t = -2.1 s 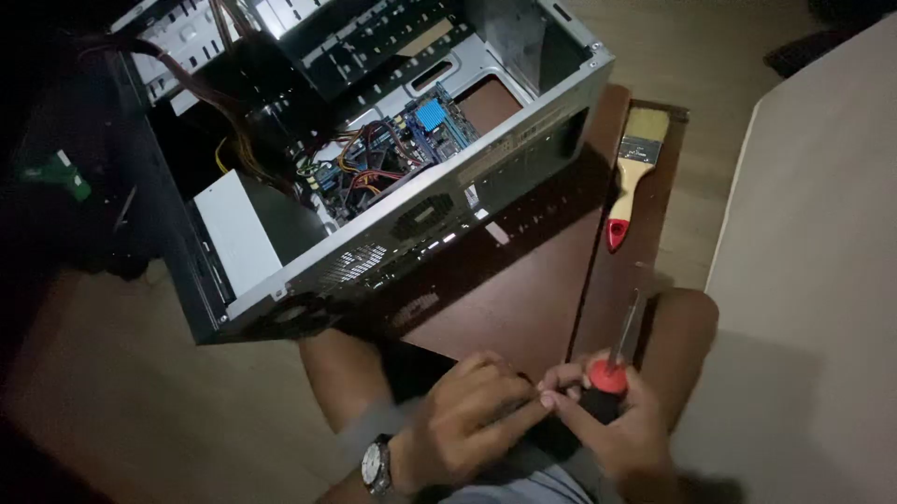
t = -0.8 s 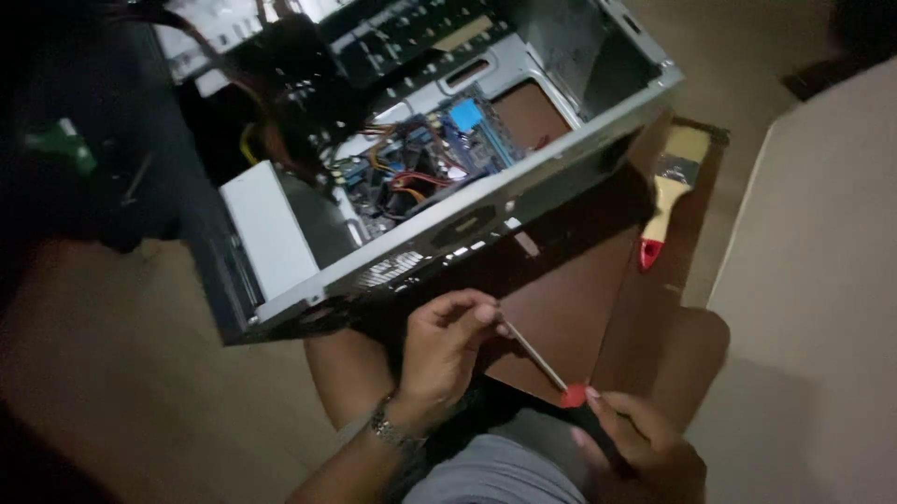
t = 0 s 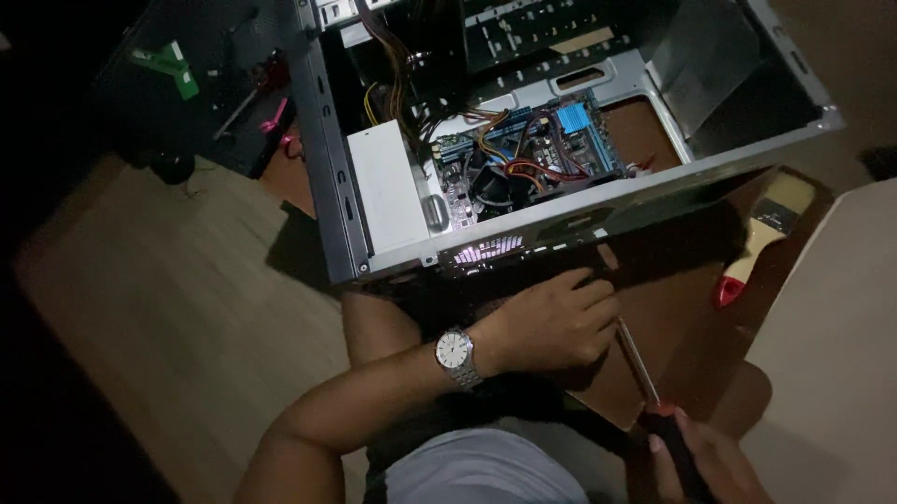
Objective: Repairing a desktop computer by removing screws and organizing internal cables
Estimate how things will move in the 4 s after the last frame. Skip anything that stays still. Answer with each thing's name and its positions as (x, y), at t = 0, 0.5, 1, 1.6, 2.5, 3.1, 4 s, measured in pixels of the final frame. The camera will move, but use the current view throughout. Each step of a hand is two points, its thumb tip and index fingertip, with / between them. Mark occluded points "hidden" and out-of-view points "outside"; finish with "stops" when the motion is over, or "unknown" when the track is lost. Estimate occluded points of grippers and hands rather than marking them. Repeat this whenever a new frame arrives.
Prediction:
red and black screwdriver: (656, 412) (658, 419) (653, 423) (633, 429) (659, 390) (668, 360) (652, 353)
open desktop computer case: (540, 119) (540, 119) (540, 119) (540, 119) (540, 119) (562, 133) (530, 150)
small screw: hidden hidden (614, 334) (603, 338) (599, 284) (622, 266) hidden
left hand: (606, 323)/(597, 320) (599, 327)/(602, 322) (603, 323)/(610, 321) (594, 331)/(601, 331) (592, 265)/(607, 138) (602, 247)/(591, 225) (579, 252)/(584, 229)
right hand: (656, 451)/(673, 408) (659, 458)/(678, 421) (647, 469)/(667, 419) (640, 472)/(647, 431) (660, 439)/(680, 393) (671, 405)/(683, 365) (654, 404)/(675, 366)

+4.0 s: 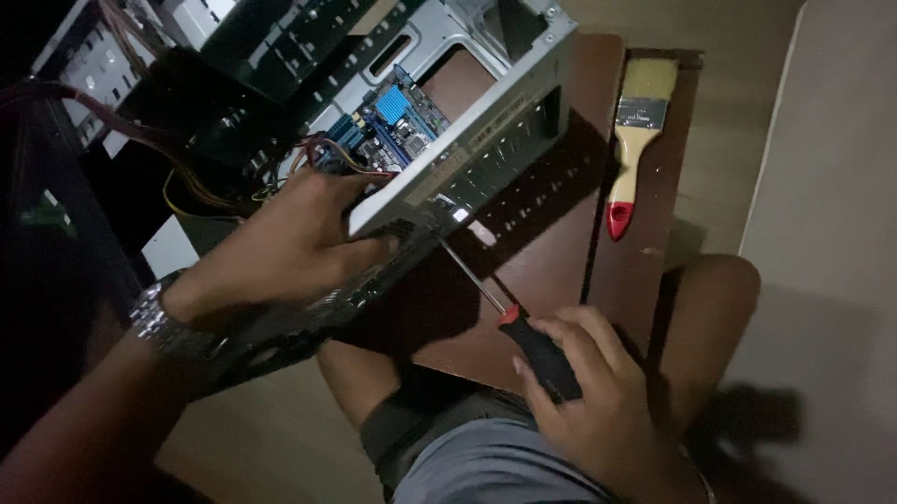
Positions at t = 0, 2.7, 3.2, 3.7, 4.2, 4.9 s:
red and black screwdriver: (510, 315) (543, 300) (678, 257) (659, 225) hidden hidden
open desktop computer case: (301, 147) (266, 78) (264, 91) (256, 104) (256, 90) (314, 92)
multicolored drive power cable bundle: (320, 151) (320, 151) (320, 151) (320, 151) (320, 151) (293, 134)
left hand: (383, 246)/(396, 211) (362, 221)/(405, 182) (303, 328)/(277, 269) (251, 324)/(245, 306) (232, 318)/(234, 294) (270, 199)/(251, 157)
right hand: (522, 367)/(531, 324) (580, 325)/(599, 313) (682, 253)/(677, 256) (634, 273)/(652, 237) unknown

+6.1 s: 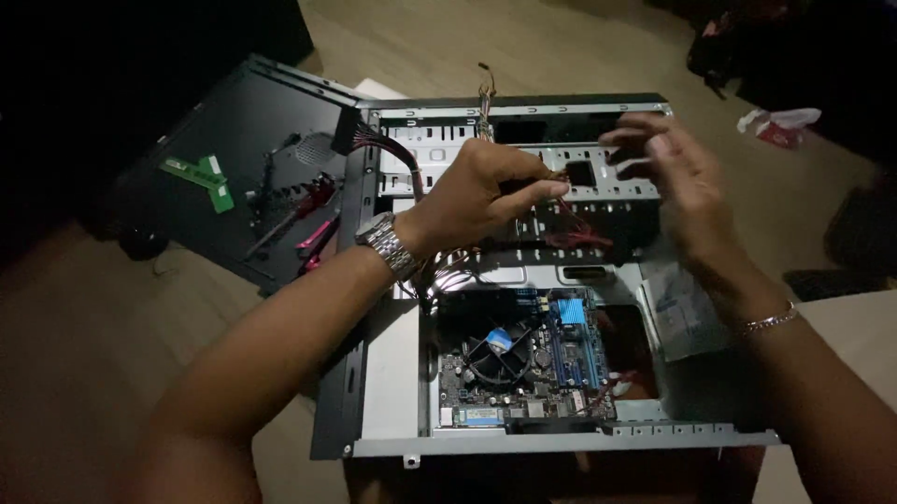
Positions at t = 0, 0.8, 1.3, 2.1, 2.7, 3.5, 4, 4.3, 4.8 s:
thick motherboard power cable with wide black connector: (406, 161) (425, 179) (554, 259) (556, 291) (547, 288) (572, 272) (531, 260) (520, 269) (541, 269)
multicolored drive power cable bundle: (561, 210) (559, 339) stops
left hand: (562, 190)/(548, 206) (426, 139)/(372, 149) (553, 288)/(569, 231) (546, 314)/(545, 313) (522, 312)/(512, 318) (521, 317)/(527, 325) (507, 294)/(494, 303) (489, 303)/(486, 305) (499, 285)/(495, 288)
right hand: (643, 159)/(610, 127) (602, 246)/(586, 227) (570, 281)/(563, 230) (591, 277)/(574, 249) (574, 331)/(576, 328) (605, 265)/(600, 256) (575, 263)/(579, 250) (561, 289)/(556, 283) (602, 242)/(594, 234)

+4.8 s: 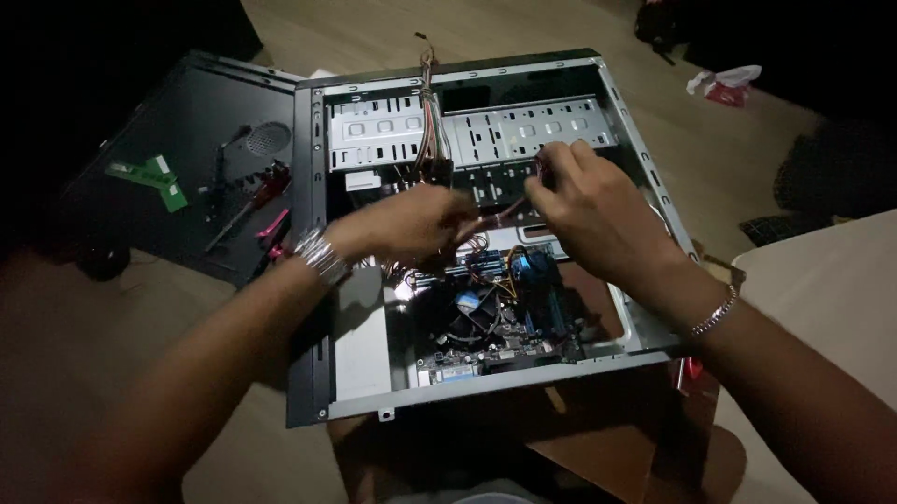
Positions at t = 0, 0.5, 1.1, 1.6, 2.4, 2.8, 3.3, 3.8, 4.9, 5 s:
thick motherboard power cable with wide black connector: (493, 220) (497, 231) (491, 252) (485, 265) (500, 216) (506, 230) (503, 215) (435, 231) (540, 239) (537, 235)
multicolored drive power cable bundle: (498, 269) (521, 258) (288, 177) (339, 180) stops
left hand: (455, 238)/(454, 244) (471, 231)/(473, 232) (245, 147)/(253, 185) (344, 184)/(297, 202) (481, 236)/(490, 241) (480, 248)/(486, 251) (486, 242)/(480, 246) (394, 271)/(392, 250) (512, 235)/(528, 226) (508, 233)/(514, 234)
right hand: (546, 188)/(539, 181) (542, 199)/(533, 191) (528, 210)/(522, 202) (535, 234)/(521, 232) (530, 240)/(527, 203) (536, 242)/(530, 191) (530, 220)/(521, 197) (498, 256)/(485, 257) (559, 217)/(554, 207) (565, 211)/(562, 202)

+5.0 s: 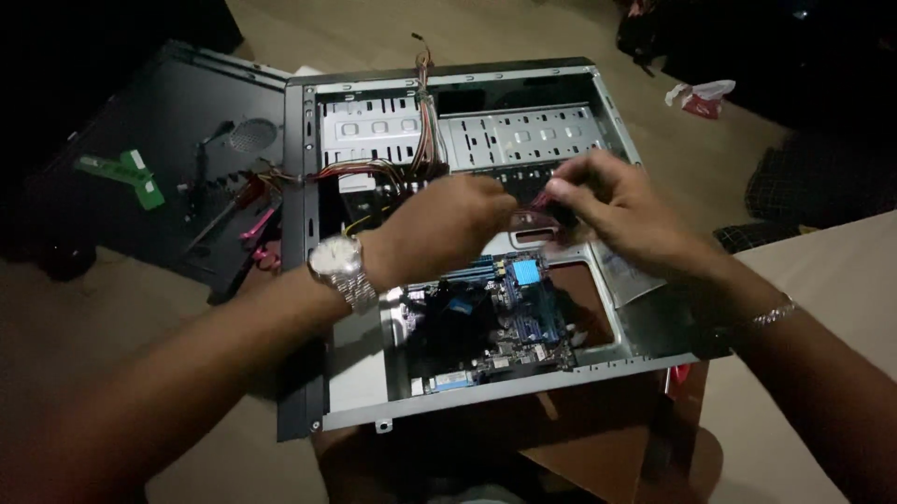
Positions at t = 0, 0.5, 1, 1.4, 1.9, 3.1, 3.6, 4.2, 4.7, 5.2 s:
thick motherboard power cable with wide black connector: (527, 218) (511, 217) (445, 228) (451, 230) (447, 232) (454, 237) (443, 235) (434, 232) (414, 223) (414, 223)
yellow and black CPU power cable: (356, 224) hidden hidden hidden hidden hidden hidden hidden (353, 212) (360, 202)
left hand: (499, 216)/(505, 218) (482, 228)/(480, 228) (404, 229)/(394, 255) (399, 229)/(382, 256) (391, 233)/(382, 258) (394, 243)/(395, 257) (392, 234)/(396, 243) (392, 225)/(375, 251) (322, 222)/(323, 220) (344, 236)/(335, 229)
right hand: (555, 194)/(550, 186) (531, 214)/(537, 216) (489, 242)/(477, 232) (476, 247)/(461, 237) (452, 230)/(443, 250) (463, 245)/(448, 247) (454, 242)/(434, 239) (461, 226)/(473, 239) (488, 227)/(478, 227) (469, 212)/(464, 207)

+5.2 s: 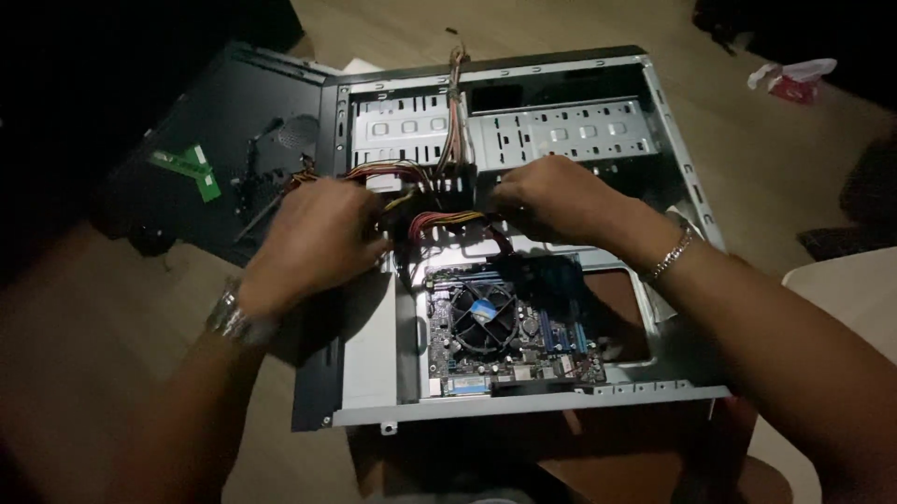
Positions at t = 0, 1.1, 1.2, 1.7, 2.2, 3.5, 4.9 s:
yellow and black CPU power cable: (397, 203) (456, 203) (459, 230) (482, 223) (533, 290) (470, 305) (450, 315)
left hand: (377, 239)/(370, 231) (462, 199)/(448, 155) (484, 236)/(482, 201) (485, 227)/(484, 213) (511, 293)/(518, 281) (382, 326)/(384, 298) (297, 350)/(344, 360)
right hand: (508, 216)/(503, 210) (492, 203)/(479, 190) (487, 224)/(476, 202) (494, 248)/(484, 263) (549, 305)/(540, 316) (540, 338)/(524, 330) (461, 368)/(461, 363)

